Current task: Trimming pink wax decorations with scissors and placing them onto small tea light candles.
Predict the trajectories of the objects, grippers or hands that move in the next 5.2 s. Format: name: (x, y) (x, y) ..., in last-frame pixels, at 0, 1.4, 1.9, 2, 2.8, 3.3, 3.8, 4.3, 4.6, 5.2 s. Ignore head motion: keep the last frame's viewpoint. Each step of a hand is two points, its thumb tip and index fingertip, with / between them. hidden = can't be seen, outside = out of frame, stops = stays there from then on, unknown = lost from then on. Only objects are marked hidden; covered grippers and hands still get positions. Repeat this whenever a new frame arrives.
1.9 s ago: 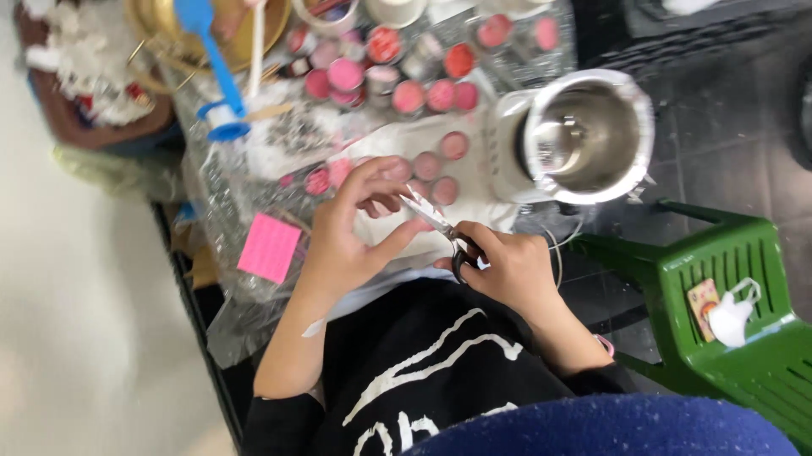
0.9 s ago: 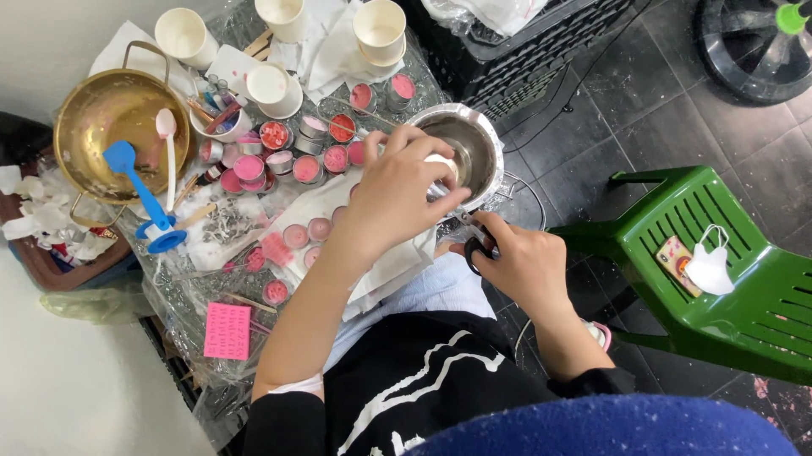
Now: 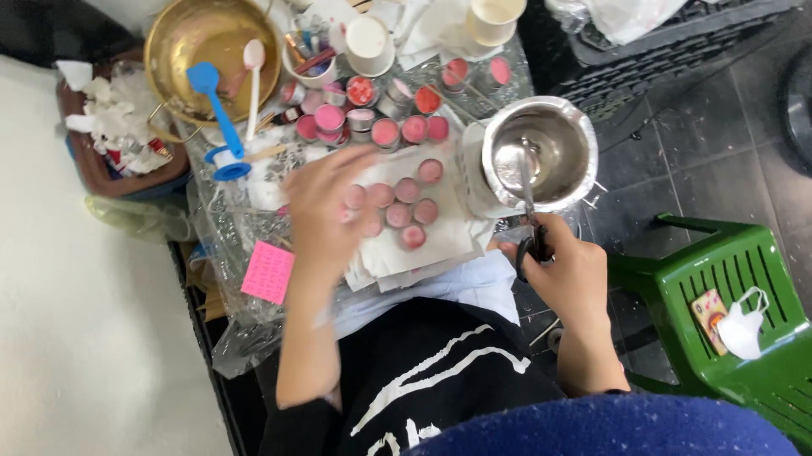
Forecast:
black-handled scissors: (532, 213) (402, 196) (410, 203) (408, 203) (392, 260) (392, 261) (396, 272) stops
translucent pink wax sheet: hidden (365, 228) (369, 234) (368, 235) (363, 228) (364, 228) (344, 222) (340, 223) (345, 222) (357, 220)
left hand: (379, 192)/(377, 158) (343, 243)/(335, 239) (360, 252)/(343, 228) (357, 249)/(341, 229) (352, 240)/(335, 220) (355, 240)/(336, 216) (332, 235)/(310, 211) (332, 233)/(310, 211) (331, 233)/(316, 210) (335, 229)/(326, 204)
right hand: (502, 244)/(533, 217) (375, 236)/(383, 210) (378, 242)/(390, 213) (380, 241)/(391, 213) (408, 301)/(382, 282) (409, 304)/(383, 283) (410, 312)/(392, 293) (407, 312)/(394, 295) (408, 313)/(400, 295) (408, 313)/(399, 289)

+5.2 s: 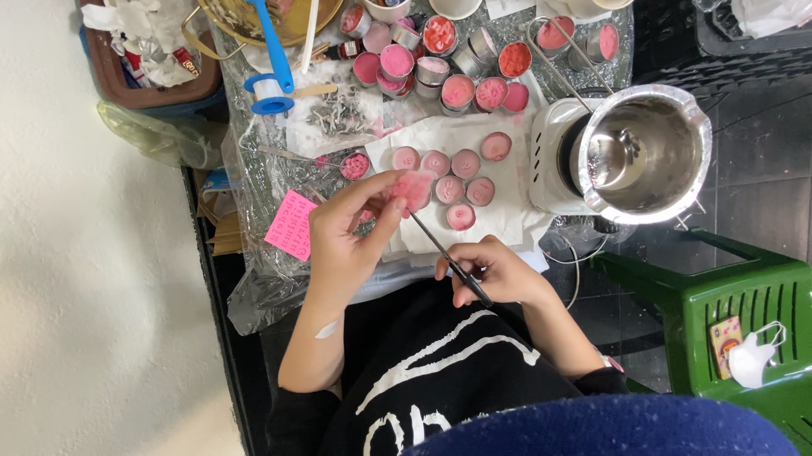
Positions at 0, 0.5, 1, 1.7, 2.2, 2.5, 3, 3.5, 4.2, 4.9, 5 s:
black-handled scissors: (448, 258) (447, 257) (449, 249) (462, 195) (472, 192) (477, 190) (414, 205) (389, 208) (411, 252) (420, 248) (420, 249)
translucent pink wax sheet: (410, 190) (422, 191) (418, 170) (409, 199) (408, 199) (402, 198) (289, 193) (314, 201) (341, 201) (351, 199) (353, 200)
left hand: (403, 204)/(399, 173) (410, 202)/(426, 166) (401, 184)/(408, 150) (418, 215)/(402, 193) (416, 214)/(402, 181) (412, 212)/(395, 181) (305, 199)/(283, 180) (321, 204)/(310, 192) (348, 204)/(339, 186) (359, 209)/(356, 188) (360, 209)/(358, 187)
right hand: (454, 306)/(442, 276) (452, 305)/(445, 276) (451, 295)/(445, 271) (431, 219)/(433, 209) (434, 220)/(437, 215) (439, 216)/(440, 211) (397, 205)/(401, 197) (373, 215)/(382, 206) (407, 284)/(406, 271) (419, 282)/(418, 270) (419, 283)/(420, 271)

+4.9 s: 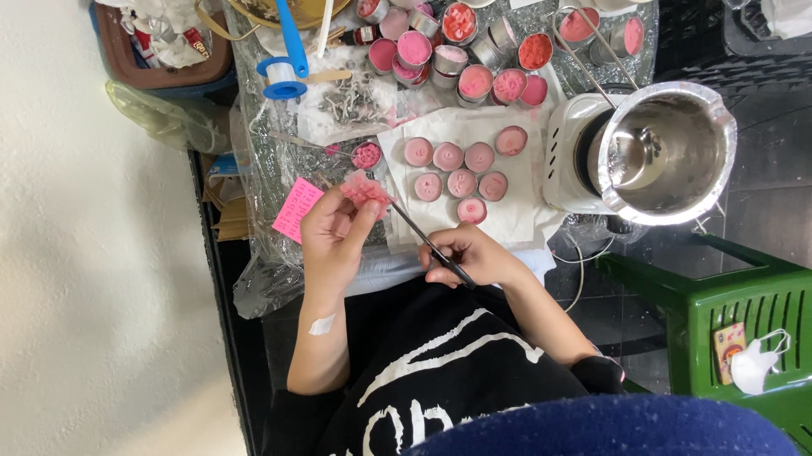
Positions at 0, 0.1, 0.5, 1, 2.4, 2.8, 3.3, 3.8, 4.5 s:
black-handled scissors: (431, 246) (431, 246) (440, 249) (438, 249) (441, 256) (440, 255) (450, 244) stops
translucent pink wax sheet: (365, 194) (367, 194) (371, 194) (376, 194) (396, 206) (397, 208) (405, 190) (402, 199) (407, 198)
left hand: (373, 205)/(370, 183) (374, 204)/(372, 181) (378, 213)/(364, 165) (371, 205)/(372, 186) (391, 214)/(403, 189) (393, 213)/(412, 197) (399, 213)/(381, 139) (384, 199)/(388, 178) (391, 196)/(395, 175)
right hand: (429, 280)/(428, 268) (429, 281)/(430, 269) (444, 288)/(438, 271) (439, 286)/(438, 271) (444, 293)/(442, 277) (445, 291)/(441, 276) (451, 281)/(446, 268) stops

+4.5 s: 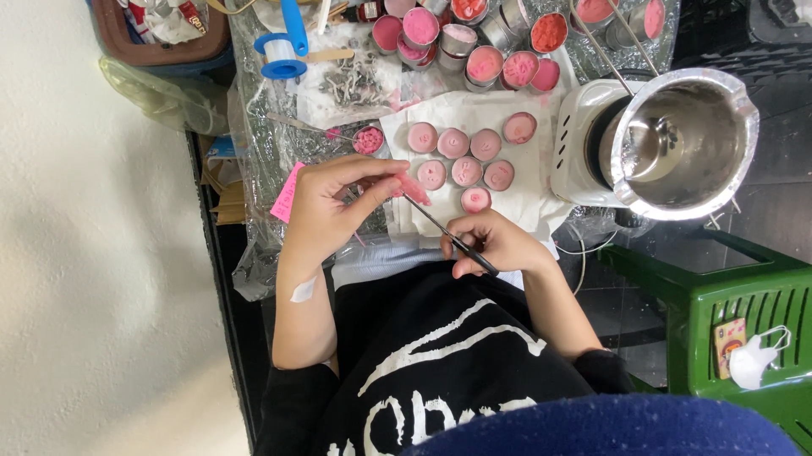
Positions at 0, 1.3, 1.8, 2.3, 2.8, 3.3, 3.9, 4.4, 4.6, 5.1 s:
black-handled scissors: (452, 237) (457, 230) (457, 233) (449, 233) (445, 232) (441, 232) (452, 217) (452, 215) (454, 216) (444, 227)
translucent pink wax sheet: (411, 187) (413, 177) (415, 189) (413, 187) (404, 185) (397, 187) (395, 183) (394, 183) (380, 164) (367, 153)
left hand: (395, 185)/(399, 163) (407, 189)/(398, 166) (399, 190)/(403, 173) (397, 190)/(402, 170) (392, 194)/(390, 159) (384, 197)/(385, 159) (361, 182)/(364, 154) (397, 191)/(390, 178) (382, 176)/(372, 165) (371, 166)/(369, 149)
right hand: (454, 276)/(452, 258) (458, 268)/(457, 252) (460, 277)/(456, 257) (447, 274)/(445, 253) (439, 268)/(443, 251) (431, 265)/(442, 245) (438, 246)/(452, 229) (438, 247)/(451, 230) (440, 248)/(453, 232) (435, 265)/(442, 242)

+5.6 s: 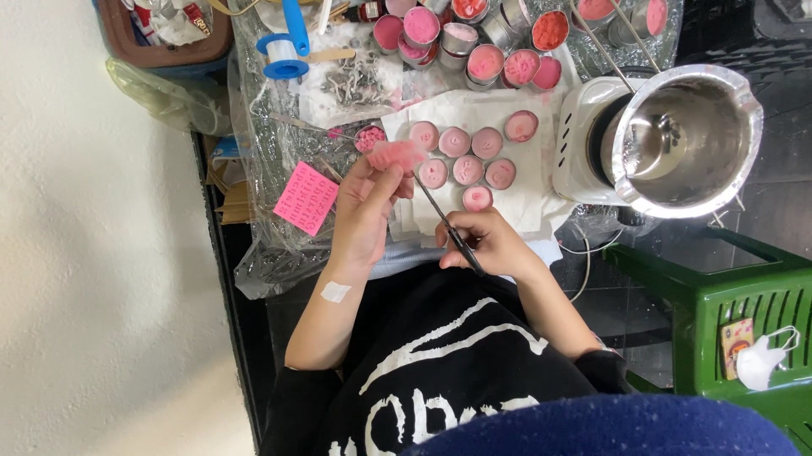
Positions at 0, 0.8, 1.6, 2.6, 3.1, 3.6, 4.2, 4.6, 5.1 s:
translucent pink wax sheet: (397, 156) (405, 162) (407, 171) (401, 192) (405, 189) (416, 178) (416, 179) stops
left hand: (394, 170)/(398, 158) (408, 177)/(406, 161) (413, 192)/(412, 179) (388, 201)/(394, 191) (395, 195)/(399, 185) (400, 186)/(396, 156) (400, 188)/(401, 160) (402, 191)/(405, 165) (403, 190)/(403, 176)
right hand: (440, 265)/(444, 246) (443, 262)/(447, 245) (449, 268)/(447, 247) (463, 279)/(461, 262) (464, 276)/(461, 259) (460, 270)/(462, 251) stops

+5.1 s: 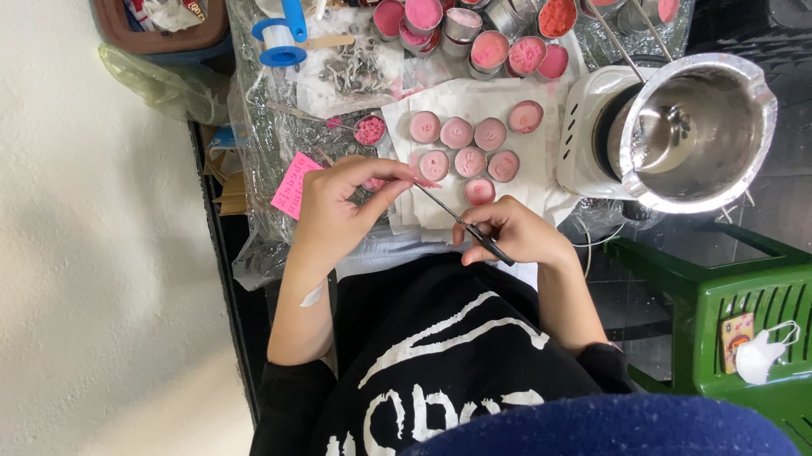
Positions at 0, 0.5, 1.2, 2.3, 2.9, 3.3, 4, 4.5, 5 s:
black-handled scissors: (466, 225) (468, 232) (472, 237) (472, 225) (470, 220) (474, 213) (475, 208) (476, 208) (464, 219)
translucent pink wax sheet: (421, 179) (413, 187) (415, 207) (412, 173) (406, 165) (403, 154) (404, 159) (400, 161) (396, 180)
left hand: (406, 184)/(406, 170) (402, 191)/(409, 173) (403, 220)/(421, 200) (408, 190)/(411, 173) (410, 187)/(415, 167) (376, 180)/(371, 148) (407, 175)/(403, 157) (398, 161)/(387, 149) (385, 171)/(389, 140)
right hand: (463, 263)/(461, 244) (474, 275)/(464, 250) (482, 279)/(474, 258) (470, 264)/(468, 242) (465, 255)/(468, 235) (465, 248)/(472, 228) (466, 242)/(475, 221) (465, 243)/(474, 223) (460, 259)/(463, 231)

